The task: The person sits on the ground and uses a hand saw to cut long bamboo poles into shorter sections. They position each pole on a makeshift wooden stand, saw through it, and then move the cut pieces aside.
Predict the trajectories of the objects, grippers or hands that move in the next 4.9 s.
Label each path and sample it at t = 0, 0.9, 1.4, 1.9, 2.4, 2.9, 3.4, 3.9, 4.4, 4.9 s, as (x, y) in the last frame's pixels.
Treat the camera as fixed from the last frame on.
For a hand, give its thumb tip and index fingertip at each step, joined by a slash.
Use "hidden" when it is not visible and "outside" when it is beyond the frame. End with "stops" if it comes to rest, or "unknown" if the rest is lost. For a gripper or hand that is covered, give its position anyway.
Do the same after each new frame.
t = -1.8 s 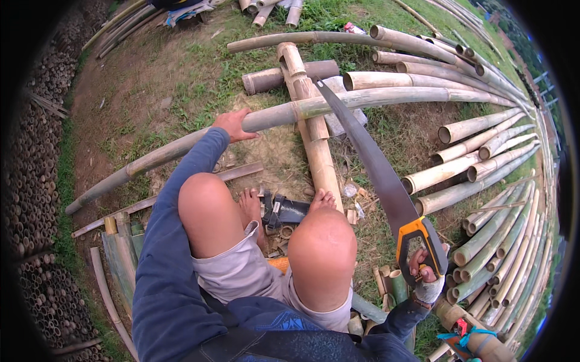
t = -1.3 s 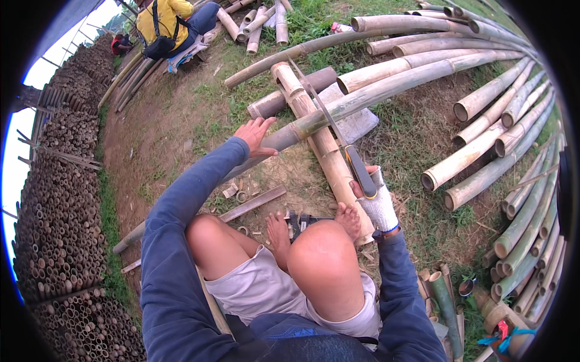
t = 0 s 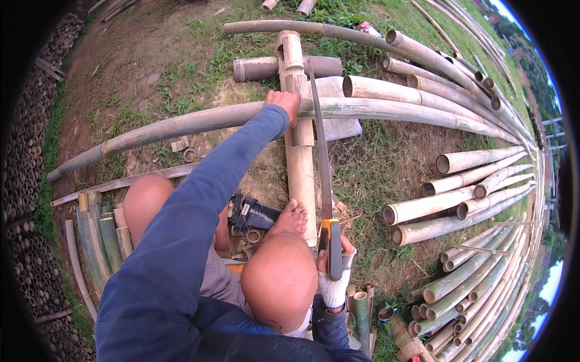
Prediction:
hand saw with yellow and black handle: (324, 176) (318, 129) (316, 98) (317, 116) (323, 172) (323, 199) (323, 194) (321, 167) (316, 120) (317, 117)
long grey-green bamboo pole: (186, 124) (186, 123) (178, 124) (183, 124) (178, 125) (176, 124) (180, 123) (174, 124) stops
right hand: (323, 243)/(336, 227) (317, 192)/(331, 173) (316, 150)/(326, 131) (318, 172)/(331, 152) (322, 230)/(336, 210) (321, 262)/(334, 246) (319, 260)/(332, 244) (318, 225)/(332, 209) (314, 177)/(327, 160) (315, 170)/(326, 154)

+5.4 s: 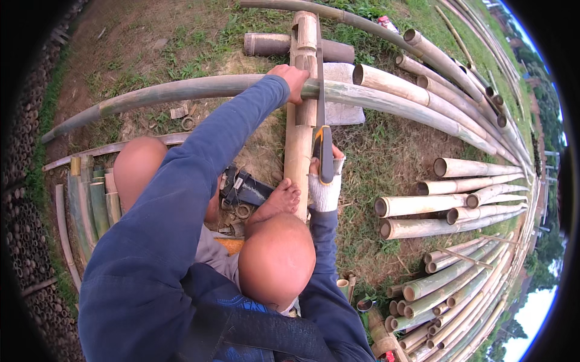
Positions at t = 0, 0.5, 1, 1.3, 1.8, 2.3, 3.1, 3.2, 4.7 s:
hand saw with yellow and black handle: (322, 113) (320, 158) (315, 186) (320, 107) (320, 103) (318, 115) (310, 132) (311, 139) (315, 236)
long grey-green bamboo pole: (181, 90) (180, 90) (181, 90) (182, 89) (184, 89) (189, 89) (192, 90) (191, 89) (169, 93)
right hand: (316, 166)/(328, 151) (311, 211)/(323, 198) (301, 241)/(313, 228) (307, 153)/(318, 141) (313, 143)/(325, 130) (313, 156)/(326, 139) (302, 159)/(317, 144) (305, 171)/(320, 158) (362, 151)/(362, 153)

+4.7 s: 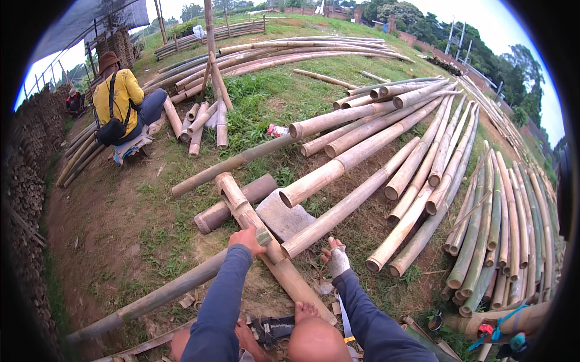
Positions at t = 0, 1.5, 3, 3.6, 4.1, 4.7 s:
long grey-green bamboo pole: (172, 291) (254, 229) (180, 283) (254, 225) (251, 225) (248, 225)
pale bamboo section: (358, 196) (452, 306) (416, 292) (435, 342) (464, 312) (424, 356)
left hand: (265, 250)/(252, 233) (258, 241)/(248, 223) (263, 245)/(252, 228) (258, 238)/(248, 217) (255, 238)/(245, 217) (254, 237)/(244, 213)
right hand: (331, 242)/(334, 241) (459, 275)/(437, 280) (417, 242)/(408, 254) (438, 271)/(429, 265) (460, 258)/(475, 226) outside/(445, 360)

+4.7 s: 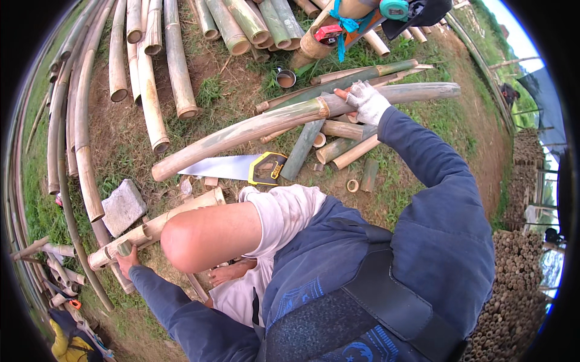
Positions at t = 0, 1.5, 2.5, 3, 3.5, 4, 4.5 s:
long grey-green bamboo pole: (125, 249) outside outside hidden outside outside (206, 332)
pale bamboo section: (313, 110) (347, 132) hidden hidden hidden hidden hidden
left hand: (134, 246)/(117, 251) (118, 274)/(98, 278) outside unknown
right hand: (351, 114)/(336, 90) (149, 295)/(126, 270) unknown

